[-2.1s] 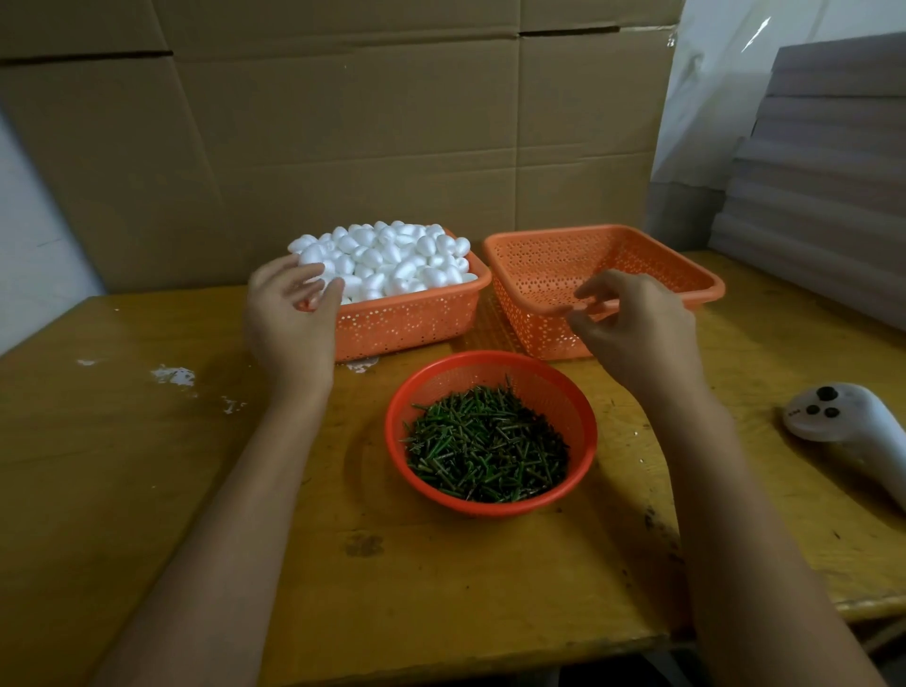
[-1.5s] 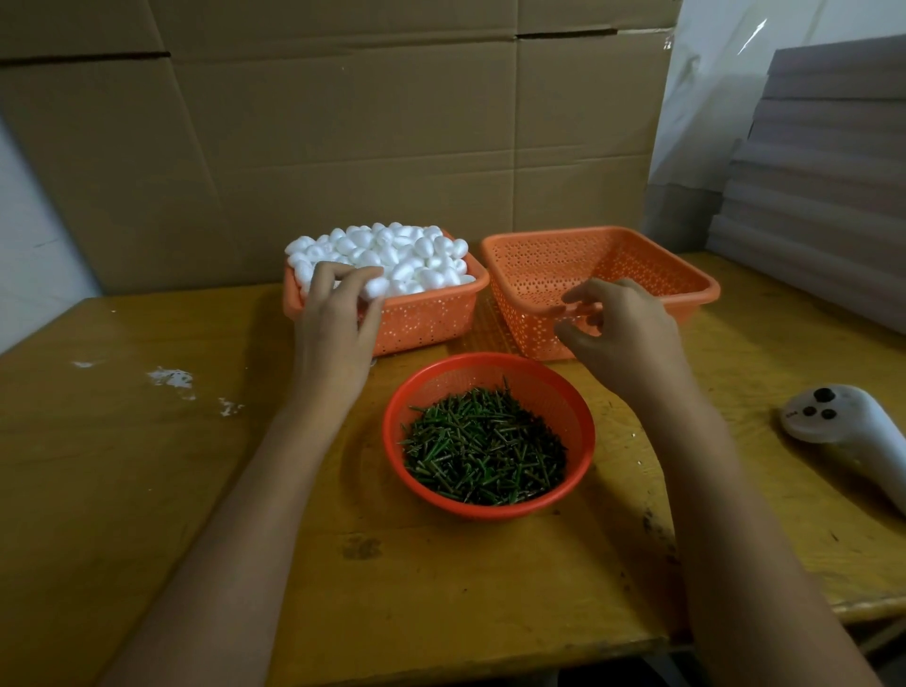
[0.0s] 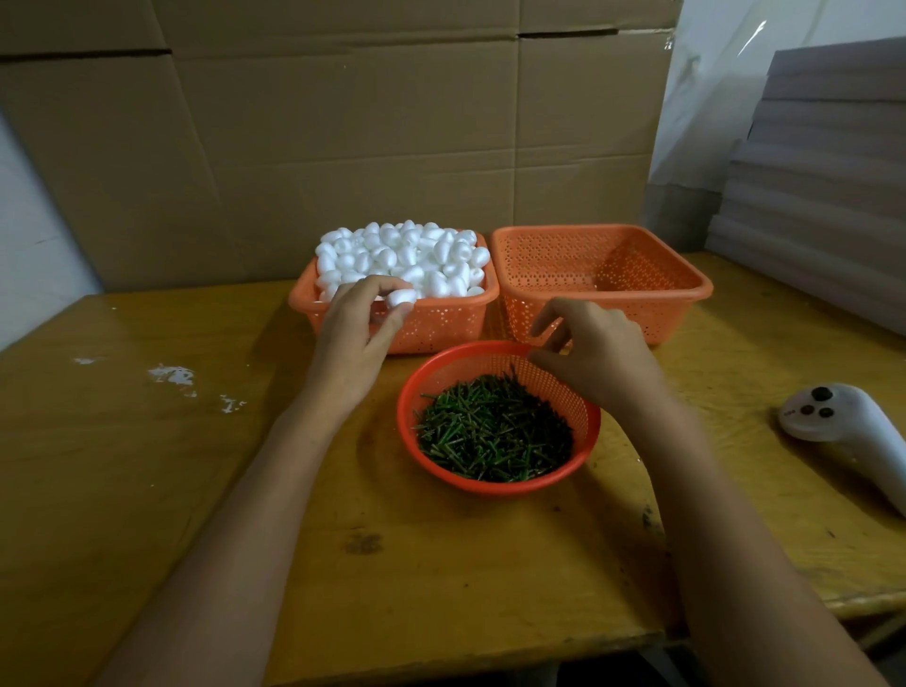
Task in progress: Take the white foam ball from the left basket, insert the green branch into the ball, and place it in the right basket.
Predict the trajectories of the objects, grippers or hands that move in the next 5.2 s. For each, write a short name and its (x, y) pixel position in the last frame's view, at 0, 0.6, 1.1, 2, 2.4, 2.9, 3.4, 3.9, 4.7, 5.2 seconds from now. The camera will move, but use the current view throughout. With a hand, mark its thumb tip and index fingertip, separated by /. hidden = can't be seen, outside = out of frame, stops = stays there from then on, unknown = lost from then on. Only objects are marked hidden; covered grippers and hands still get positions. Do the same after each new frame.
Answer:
round red bowl of green stems: (498, 416) (507, 397) stops
white foam ball: (402, 297) (413, 306) (423, 304) (431, 299) (440, 310) (440, 315) (439, 311) (428, 297) stops
left hand: (405, 303)/(408, 289) (421, 309)/(411, 296) (440, 321)/(431, 290) (443, 319)/(433, 275) (448, 332)/(440, 296) (452, 332)/(431, 261) (449, 326)/(434, 272) (439, 311)/(422, 258) (424, 302)/(428, 272) (430, 307)/(433, 279)
right hand: (529, 357)/(536, 335) (553, 335)/(551, 313) (555, 341)/(552, 316) (548, 327)/(554, 319) (545, 320)/(554, 317) (543, 320)/(552, 317) (542, 319)/(551, 316) (544, 319)/(551, 315) (479, 408)/(483, 385) (487, 407)/(488, 394)

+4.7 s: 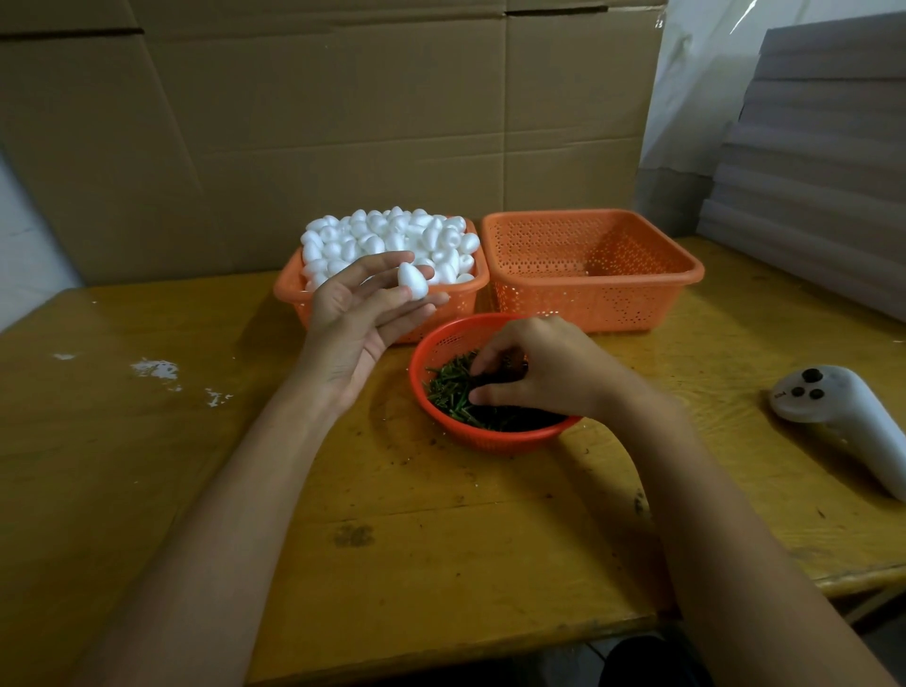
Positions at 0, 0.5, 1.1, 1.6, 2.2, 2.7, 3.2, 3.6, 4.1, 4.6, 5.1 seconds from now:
white foam ball: (412, 280) (413, 285) (415, 285) (416, 282) (424, 290) (429, 288) (432, 291) stops
short green stem: hidden hidden hidden hidden hidden hidden hidden hidden (482, 353) (467, 330) (464, 306)
left hand: (412, 289)/(415, 257) (418, 294)/(421, 264) (426, 295)/(424, 261) (426, 294)/(418, 260) (430, 303)/(425, 267) (438, 305)/(419, 252) (443, 303)/(422, 254) (440, 303)/(424, 268) (422, 291)/(425, 277) (436, 305)/(433, 271) (444, 310)/(438, 278)
right hand: (471, 396)/(474, 373) (478, 395)/(479, 382) (481, 393)/(474, 381) (477, 389)/(481, 382) (487, 371)/(492, 366) (489, 371)/(491, 365) (490, 372)/(494, 366) (490, 373)/(493, 365) (487, 368)/(485, 355) (479, 336)/(477, 326) (478, 314)/(480, 307)

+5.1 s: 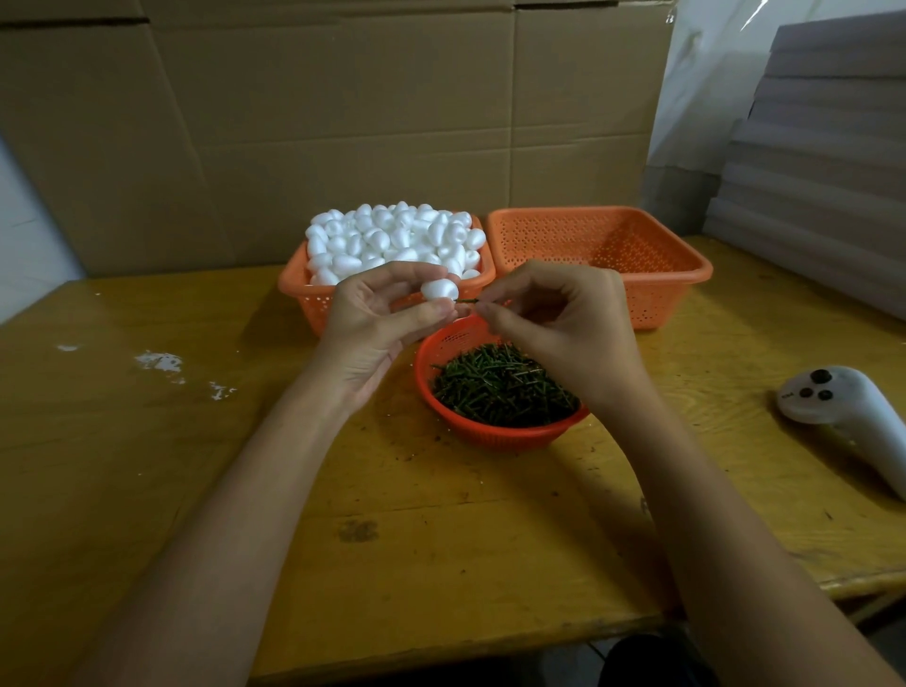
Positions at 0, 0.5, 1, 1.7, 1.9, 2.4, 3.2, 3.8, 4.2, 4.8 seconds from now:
white foam ball: (440, 290) (440, 293) (447, 297) (452, 295) (452, 297) (453, 297) (457, 296) (464, 301) stops
short green stem: (471, 302) (470, 303) (471, 307) (475, 304) (475, 305) (473, 306) (473, 311) (471, 323) stops
left hand: (451, 306)/(446, 273) (453, 310)/(447, 276) (462, 316)/(457, 283) (460, 316)/(452, 280) (460, 316)/(453, 280) (464, 318)/(447, 281) (462, 318)/(456, 274) (469, 322)/(456, 280) stops
right hand: (485, 310)/(488, 302) (484, 310)/(487, 303) (480, 311)/(482, 301) (483, 304)/(486, 295) (482, 305)/(483, 297) (480, 308)/(480, 303) (475, 310)/(476, 306) (466, 332)/(473, 334) stops

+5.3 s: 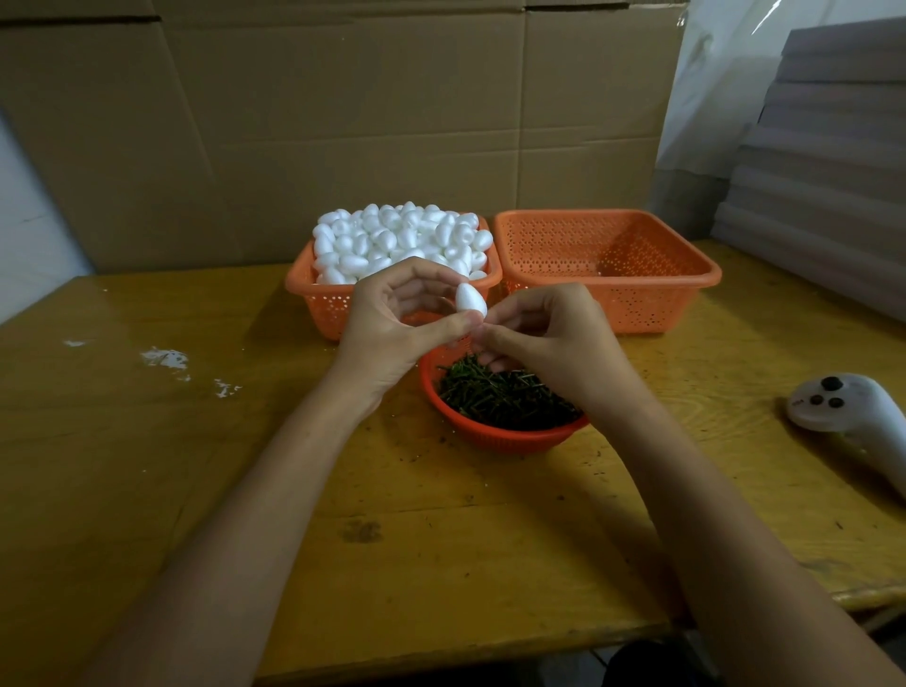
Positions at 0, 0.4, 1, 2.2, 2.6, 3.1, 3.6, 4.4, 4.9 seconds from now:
white foam ball: (471, 302) (551, 241) (485, 288) (473, 290) (482, 289) (586, 255) (591, 273) hidden hidden
short green stem: (480, 323) (553, 265) (496, 306) (488, 308) (490, 312) (593, 272) (604, 276) hidden hidden
left hand: (477, 317)/(461, 284) (415, 258)/(412, 245) (466, 294)/(466, 262) (461, 295)/(458, 269) (469, 299)/(468, 261) (401, 299)/(385, 259) (397, 309)/(371, 286) (390, 307)/(362, 291) (388, 307)/(361, 293)
right hand: (477, 331)/(480, 334) (548, 274)/(550, 274) (494, 313)/(496, 310) (492, 328)/(499, 296) (492, 327)/(514, 298) (591, 279)/(596, 272) (607, 274)/(610, 267) (608, 293)/(595, 274) (612, 382)/(575, 353)

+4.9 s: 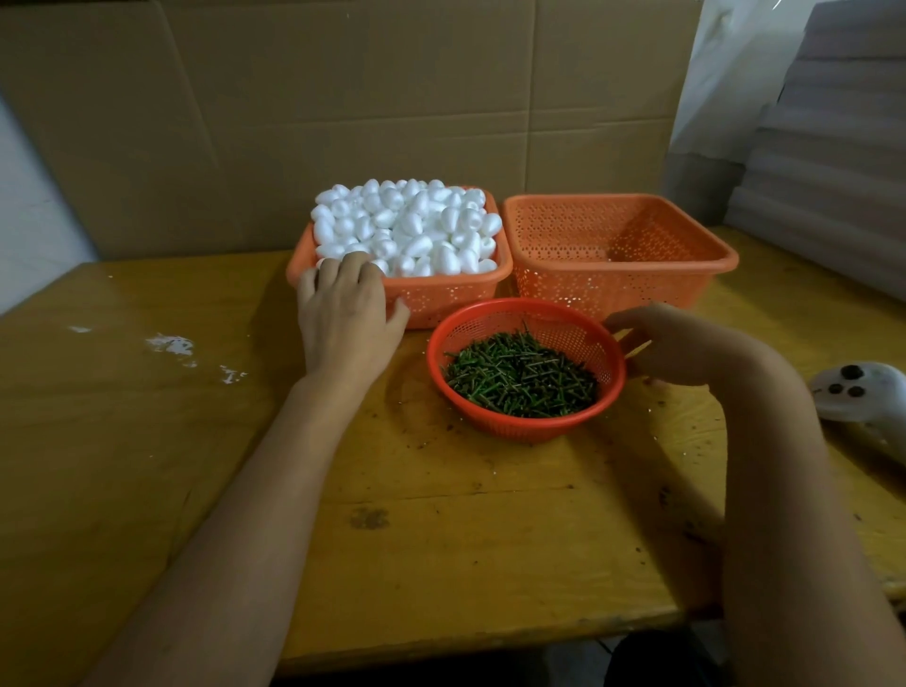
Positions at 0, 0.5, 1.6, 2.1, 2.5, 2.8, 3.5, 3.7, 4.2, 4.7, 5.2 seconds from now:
white foam ball: hidden hidden (370, 241) (368, 232) (401, 204) (508, 220) (490, 275) (498, 278) (492, 287) stops
left hand: (394, 293)/(367, 279) (395, 293)/(371, 276) (393, 291)/(371, 263) (395, 288)/(372, 263) (417, 269)/(413, 231) (506, 291)/(511, 234) (495, 285)/(478, 257) (494, 290)/(482, 258) (490, 294)/(474, 250) (492, 290)/(480, 260) (488, 287)/(482, 257)
right hand: (622, 371)/(585, 340) (614, 384)/(584, 359) (653, 225)/(670, 203) (626, 228)/(636, 196) (547, 243)/(550, 211) (518, 241)/(503, 201) (503, 272)/(494, 279) (505, 286)/(503, 287) (494, 310)/(510, 289) (492, 304)/(509, 280) (496, 307)/(507, 265)

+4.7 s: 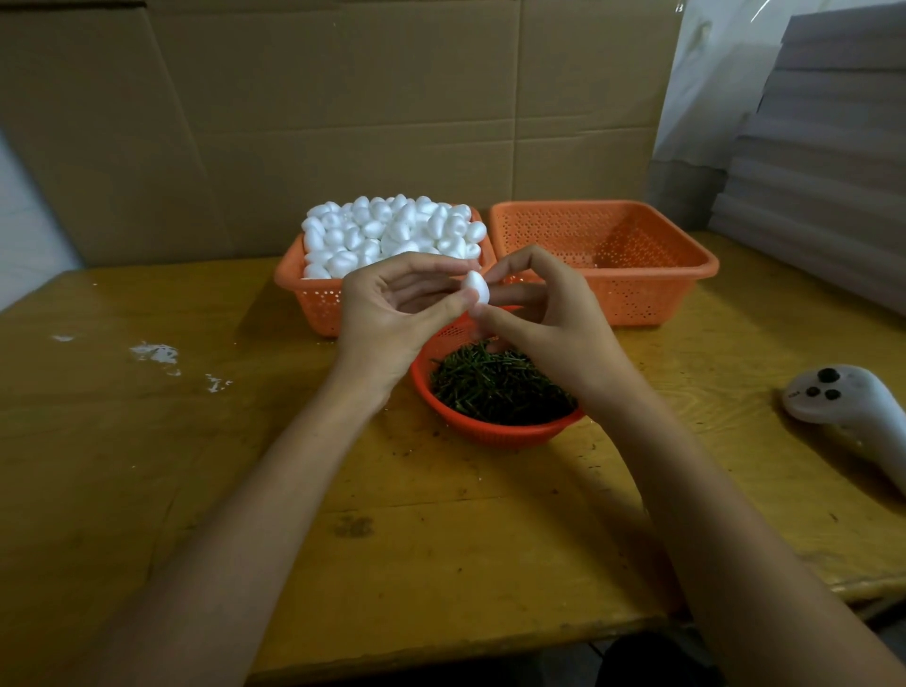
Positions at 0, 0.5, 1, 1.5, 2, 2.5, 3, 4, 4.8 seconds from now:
left hand: (476, 298)/(463, 268) (471, 294)/(465, 265) (471, 300)/(463, 268) (473, 309)/(459, 281) (481, 320)/(469, 279) (479, 320)/(475, 270) (480, 319)/(470, 270) (479, 308)/(471, 272) (480, 301)/(469, 272)
right hand: (475, 310)/(493, 287) (480, 313)/(490, 272) (505, 320)/(507, 265) (506, 317)/(512, 261) (506, 318)/(516, 261) (506, 320)/(514, 260) (515, 319)/(516, 259) stops

